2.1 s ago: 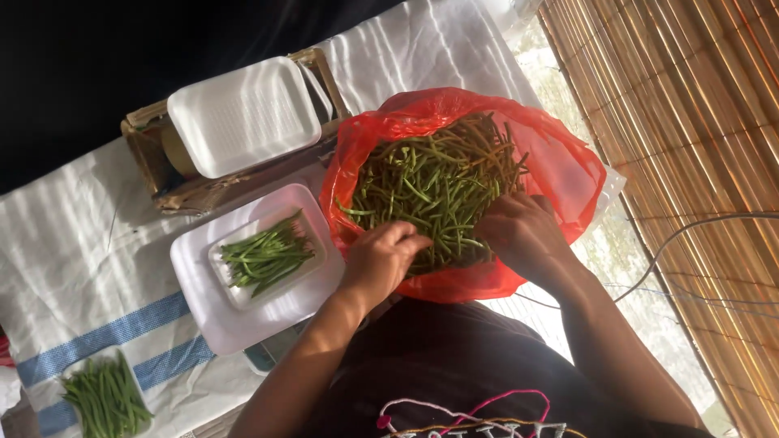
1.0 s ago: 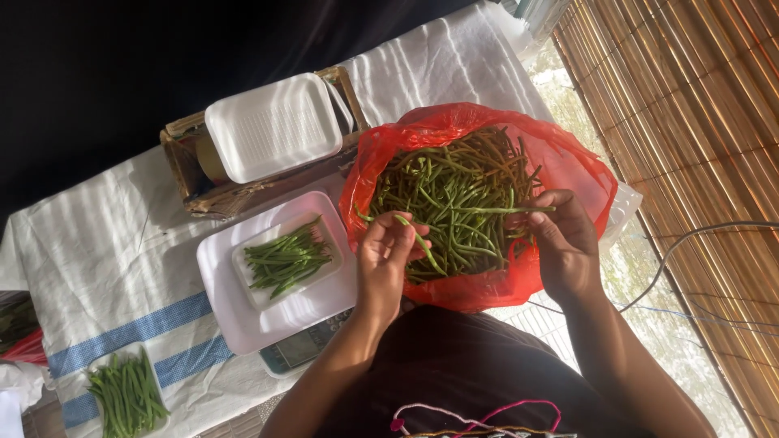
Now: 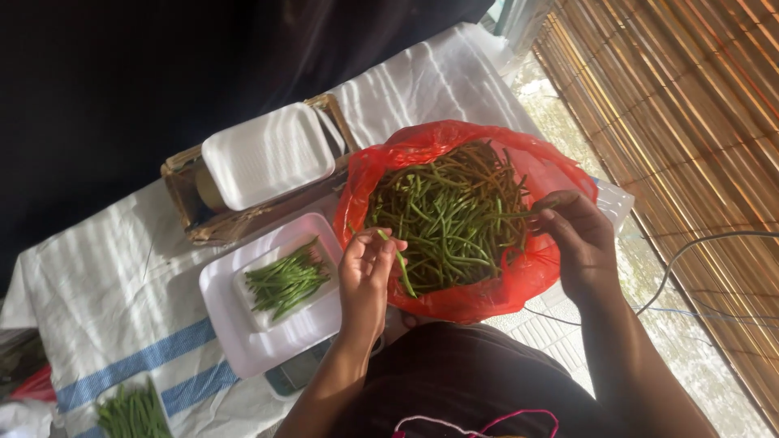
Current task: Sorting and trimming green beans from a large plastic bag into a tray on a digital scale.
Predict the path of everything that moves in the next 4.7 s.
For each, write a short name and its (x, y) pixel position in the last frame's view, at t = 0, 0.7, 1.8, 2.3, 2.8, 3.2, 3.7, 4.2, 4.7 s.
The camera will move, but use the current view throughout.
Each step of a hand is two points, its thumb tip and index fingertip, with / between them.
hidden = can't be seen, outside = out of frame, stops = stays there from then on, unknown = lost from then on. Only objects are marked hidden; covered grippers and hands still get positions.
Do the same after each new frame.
green bean: (400, 262) (391, 273) (431, 264) (417, 269) (295, 298) (285, 292) hidden hidden hidden
green bean: hidden hidden (447, 285) (413, 264) (286, 297) hidden hidden hidden hidden
left hand: (391, 241)/(390, 234) (379, 249)/(377, 244) (426, 248)/(420, 237) (412, 253)/(407, 242) (268, 302)/(275, 301) (259, 309)/(257, 309) (271, 313)/(260, 318) (274, 308)/(269, 323) (338, 284)/(330, 272)
right hand: (543, 210)/(541, 206) (480, 252)/(475, 247) (434, 255)/(438, 236) (416, 265)/(408, 248) (441, 244)/(432, 231) (432, 251)/(422, 238) (450, 232)/(444, 223) (480, 250)/(473, 248) (409, 244)/(399, 242)

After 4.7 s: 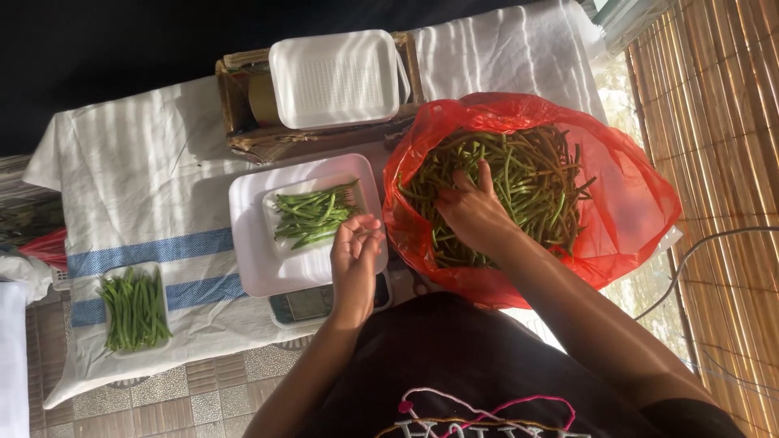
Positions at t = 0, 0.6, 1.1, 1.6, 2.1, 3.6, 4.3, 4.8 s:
long curved green bean: hidden hidden hidden (557, 163) (516, 200) (452, 242) (482, 264) (480, 264)
short green bean: hidden hidden hidden hidden hidden (600, 196) (507, 237) (509, 238)
left hand: (378, 231)/(372, 218) (401, 234)/(403, 219) (413, 233)/(414, 221) (407, 248)/(410, 232) (453, 224)/(456, 211) (439, 218)/(439, 210) (477, 239)/(477, 233) (476, 239)/(476, 233)
right hand: (453, 214)/(443, 208) (584, 193)/(582, 193) (571, 216)/(561, 204) (569, 197)/(572, 188) (551, 223)/(550, 215) (594, 209)/(588, 204) (513, 240)/(499, 238) (515, 235)/(501, 230)

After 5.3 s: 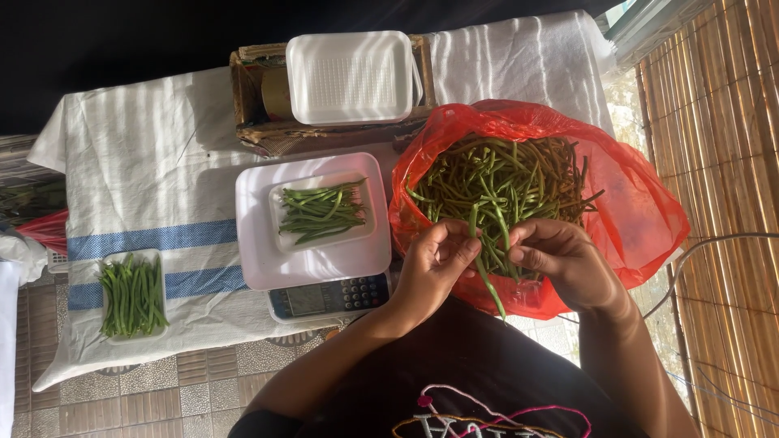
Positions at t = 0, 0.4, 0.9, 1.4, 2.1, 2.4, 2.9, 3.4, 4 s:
long curved green bean: (481, 268) (481, 266) (480, 266) (478, 269) (308, 211) (325, 208) hidden hidden hidden
short green bean: (505, 235) (500, 237) (501, 237) (469, 239) (306, 207) (323, 203) hidden hidden hidden
left hand: (479, 242)/(480, 236) (483, 242)/(482, 234) (481, 241)/(481, 234) (471, 241)/(474, 235) (298, 213)/(304, 216) (309, 208)/(314, 215) (304, 214)/(318, 222) (370, 207)/(384, 217) (536, 253)/(540, 237)
right hand: (513, 254)/(509, 245) (506, 255)/(505, 248) (507, 253)/(506, 244) (465, 260)/(463, 250) (466, 262)/(455, 240) (480, 260)/(468, 241) (602, 216)/(601, 209) (563, 243)/(560, 247) (541, 221)/(544, 218)

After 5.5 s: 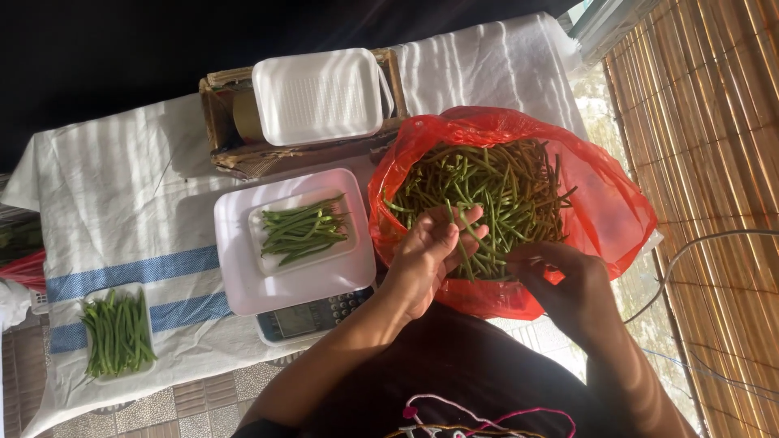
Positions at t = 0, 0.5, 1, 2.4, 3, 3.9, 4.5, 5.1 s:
small bunch of green beans: (464, 236) (429, 249) (425, 254) (445, 261) (388, 261) (300, 207) (299, 217) (305, 218)
left hand: (455, 225)/(459, 213) (426, 235)/(428, 214) (419, 230)/(426, 215) (447, 234)/(459, 223) (364, 238)/(374, 235) (277, 282)/(283, 264) (302, 276)/(309, 268) (311, 282)/(319, 265)
right hand: (518, 267)/(506, 255) (567, 232)/(561, 221) (558, 241)/(545, 245) (527, 214)/(531, 206) (375, 244)/(375, 229) (296, 209)/(295, 201) (295, 200)/(291, 201) (291, 204)/(281, 197)

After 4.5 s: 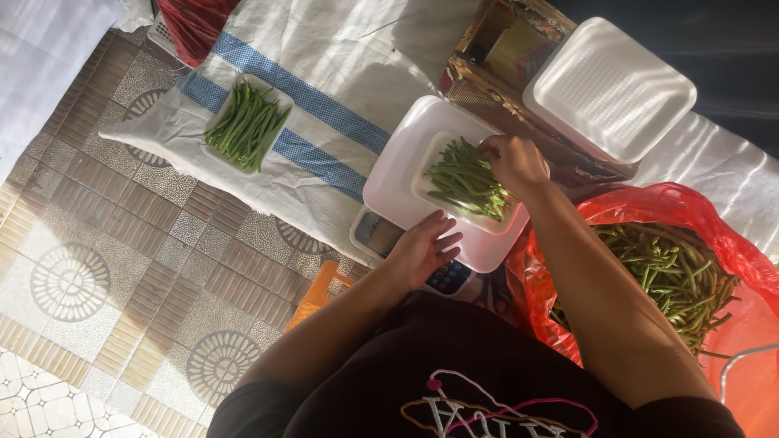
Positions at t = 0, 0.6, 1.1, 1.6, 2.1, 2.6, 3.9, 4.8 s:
left hand: (445, 221)/(441, 215) (461, 237)/(468, 226) (567, 285)/(571, 279) (593, 298)/(597, 289) (565, 291)/(568, 282) (577, 294)/(581, 285) (587, 311)/(593, 301) (662, 298)/(660, 298)
right hand: (488, 155)/(481, 152) (502, 161)/(499, 148) outside (740, 293)/(734, 273) (717, 256)/(707, 258) (676, 296)/(705, 279) (716, 335)/(725, 330) (722, 347)/(700, 330)

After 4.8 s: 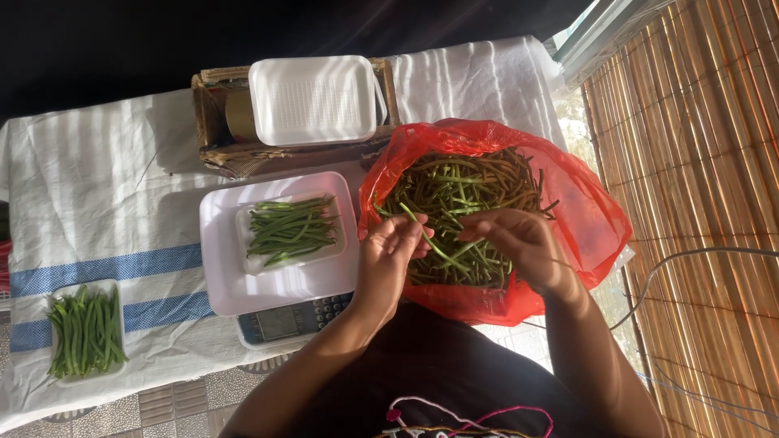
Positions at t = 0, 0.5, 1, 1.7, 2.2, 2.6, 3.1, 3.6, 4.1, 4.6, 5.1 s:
small bunch of green beans: (432, 242) (410, 246) (420, 238) (448, 225) (433, 243) (427, 252) (431, 258) (430, 251) (310, 249) (282, 247) (275, 242)
left hand: (418, 223)/(426, 220) (401, 232)/(403, 222) (414, 222)/(418, 219) (452, 220)/(447, 216) (435, 232)/(437, 220) (418, 233)/(423, 232) (425, 236)/(431, 225) (427, 237)/(434, 226) (307, 243)/(313, 232) (280, 274)/(287, 265) (279, 280)/(276, 265)
right hand: (476, 225)/(461, 223) (490, 202)/(481, 196) (489, 174)/(489, 169) (447, 237)/(458, 209) (431, 242)/(433, 233) (503, 217)/(497, 209) (510, 228)/(522, 219) (458, 230)/(456, 220) (318, 269)/(310, 244) (289, 256)/(274, 258) (282, 257)/(284, 265)

